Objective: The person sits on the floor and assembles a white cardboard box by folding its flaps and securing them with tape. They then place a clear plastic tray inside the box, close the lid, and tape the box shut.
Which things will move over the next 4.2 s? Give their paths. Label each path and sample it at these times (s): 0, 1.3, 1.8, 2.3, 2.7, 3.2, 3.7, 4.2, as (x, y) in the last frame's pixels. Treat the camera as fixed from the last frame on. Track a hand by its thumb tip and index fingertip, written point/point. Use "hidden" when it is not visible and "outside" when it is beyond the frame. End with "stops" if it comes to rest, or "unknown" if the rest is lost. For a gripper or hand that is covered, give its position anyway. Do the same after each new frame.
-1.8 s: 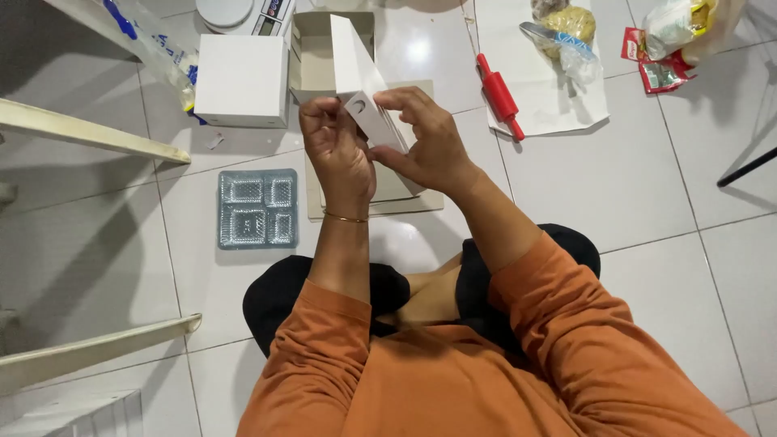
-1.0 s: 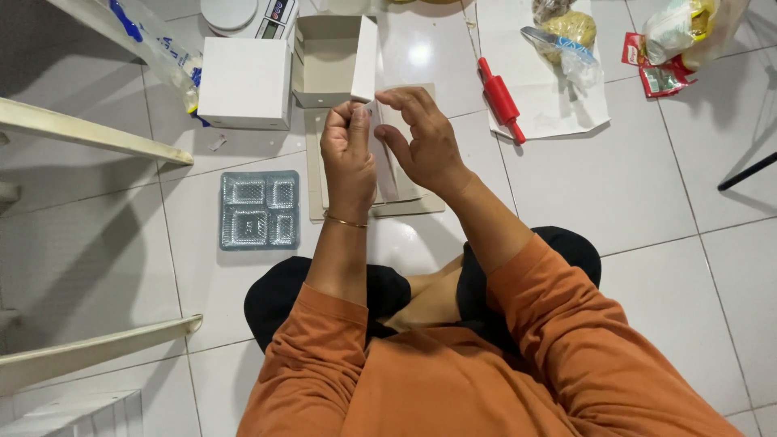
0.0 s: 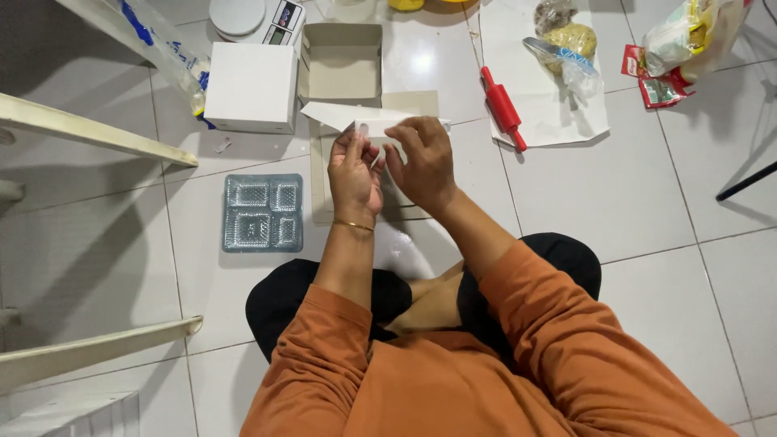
white cardboard box lid: (370, 119) (402, 123) (400, 139) (393, 147) (376, 155) (374, 157) (375, 171) (353, 145)
left hand: (359, 130)/(360, 135) (375, 140)/(377, 147) (372, 143)/(376, 151) (370, 146)/(372, 150) (351, 142)/(355, 149) (364, 143)/(363, 157) (354, 136)/(356, 136) (362, 132)/(359, 130)
right hand: (389, 142)/(388, 132) (375, 142)/(367, 137) (383, 143)/(371, 145) (380, 137)/(378, 146) (363, 176)/(374, 177) (379, 138)/(374, 135) (372, 132)/(377, 134) (378, 127)/(382, 130)

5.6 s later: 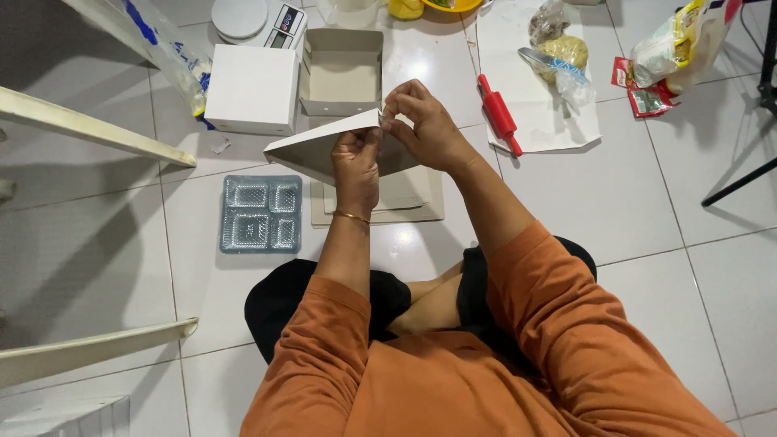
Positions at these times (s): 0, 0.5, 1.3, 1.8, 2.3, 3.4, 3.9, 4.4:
white cardboard box lid: (340, 146) (333, 131) (330, 118) (335, 127) (335, 128) (353, 120) (346, 121) (342, 136)

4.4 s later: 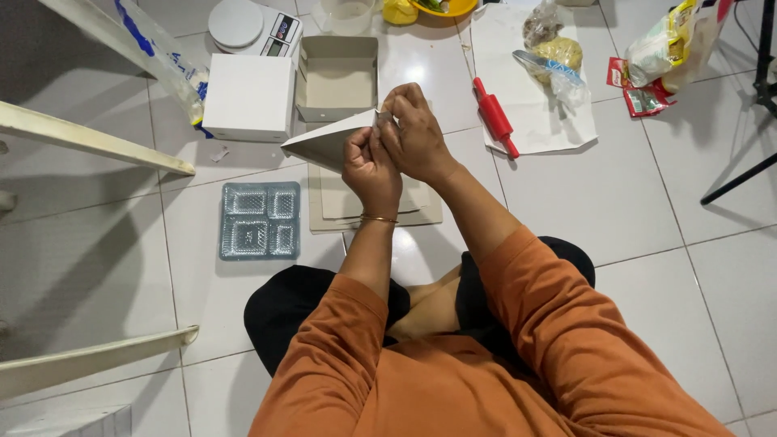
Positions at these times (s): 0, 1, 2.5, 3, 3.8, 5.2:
white cardboard box lid: (338, 143) (345, 134) (351, 138) (349, 129) (351, 139) (346, 130)

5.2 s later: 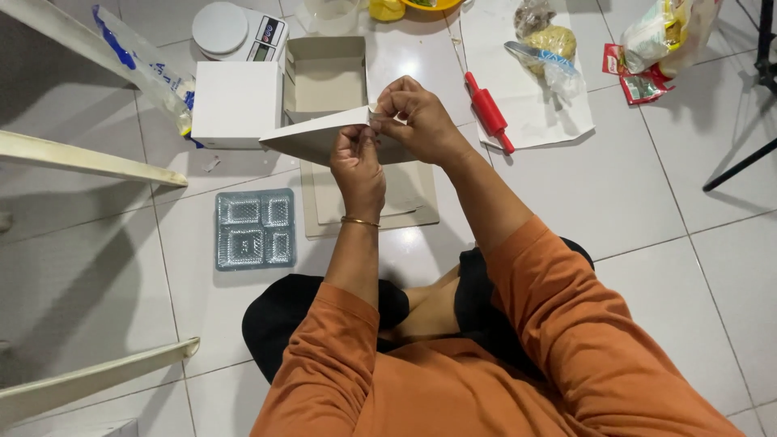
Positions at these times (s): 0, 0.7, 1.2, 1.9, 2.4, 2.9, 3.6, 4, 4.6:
white cardboard box lid: (333, 137) (333, 139) (323, 157) (323, 145) (320, 134) (343, 142) (340, 115) (336, 140) (323, 142)
left hand: (367, 129)/(369, 133) (372, 130)/(375, 132) (368, 132)/(366, 130) (360, 132)/(366, 133) (356, 131)/(361, 130) (364, 129)/(357, 134) (354, 121)/(357, 132) (344, 143)/(349, 162) (272, 153)/(281, 143)
right hand: (373, 123)/(380, 126) (377, 126)/(378, 124) (380, 122)/(375, 122) (375, 121)/(377, 127) (366, 127)/(372, 125) (368, 132)/(372, 124) (353, 128)/(371, 133) (349, 163)/(374, 134) (404, 155)/(407, 152)

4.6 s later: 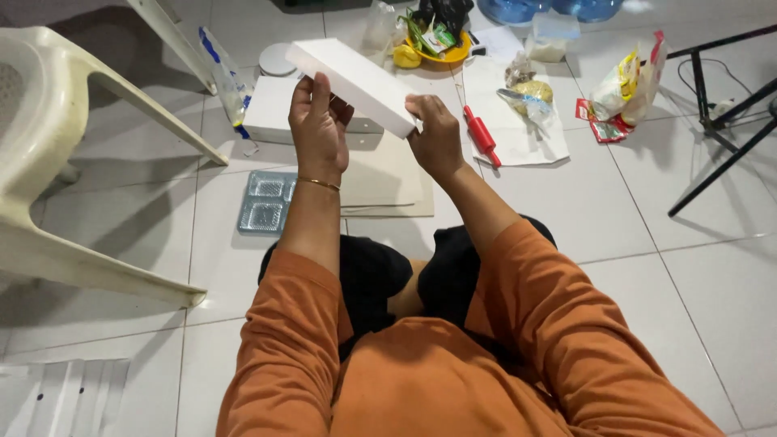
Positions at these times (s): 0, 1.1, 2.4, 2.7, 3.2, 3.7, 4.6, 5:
white cardboard box lid: (352, 85) (349, 102) (327, 130) (328, 128) (335, 101) (351, 76) (370, 123) (354, 122)
left hand: (319, 74)/(325, 77) (359, 124)/(366, 118) (370, 133)/(368, 140) (367, 129)/(368, 129) (372, 139)/(367, 135) (377, 144)/(381, 127) (380, 164)/(379, 165) (382, 161)/(380, 163)
right hand: (408, 116)/(410, 106) (372, 129)/(378, 116) (378, 128)/(378, 127) (381, 122)/(381, 121) (371, 134)/(372, 126) (378, 133)/(383, 132) (390, 156)/(389, 160) (386, 154)/(388, 158)

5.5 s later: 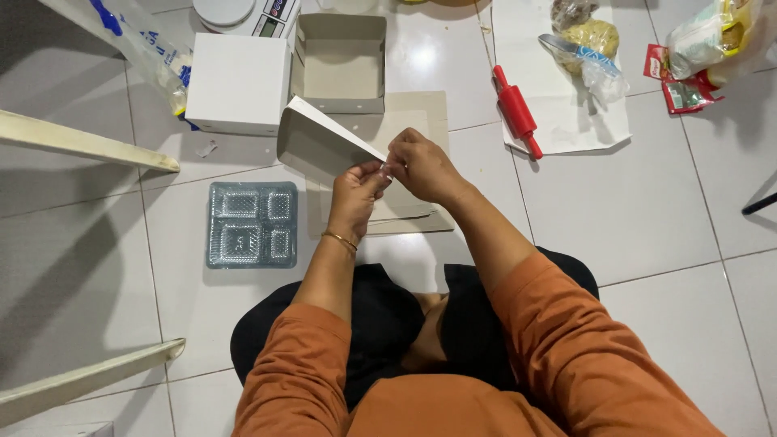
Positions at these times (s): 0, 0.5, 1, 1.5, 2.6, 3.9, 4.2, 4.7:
white cardboard box lid: (328, 146) (315, 140) (308, 138) (307, 129) (304, 119) (313, 140) (295, 126) (342, 115)
left hand: (385, 177)/(382, 164) (389, 173)/(382, 157) (384, 166)/(379, 157) (384, 164)/(383, 157) (381, 159)/(385, 161) (377, 157)/(376, 158) (386, 158)/(380, 152) (382, 159)/(365, 147)
right hand: (391, 166)/(397, 168) (391, 160)/(395, 163) (389, 161)/(389, 163) (388, 158)/(390, 160) (385, 162)/(395, 161) (379, 158)/(388, 161) (388, 154)/(395, 165) (389, 181)/(398, 140)

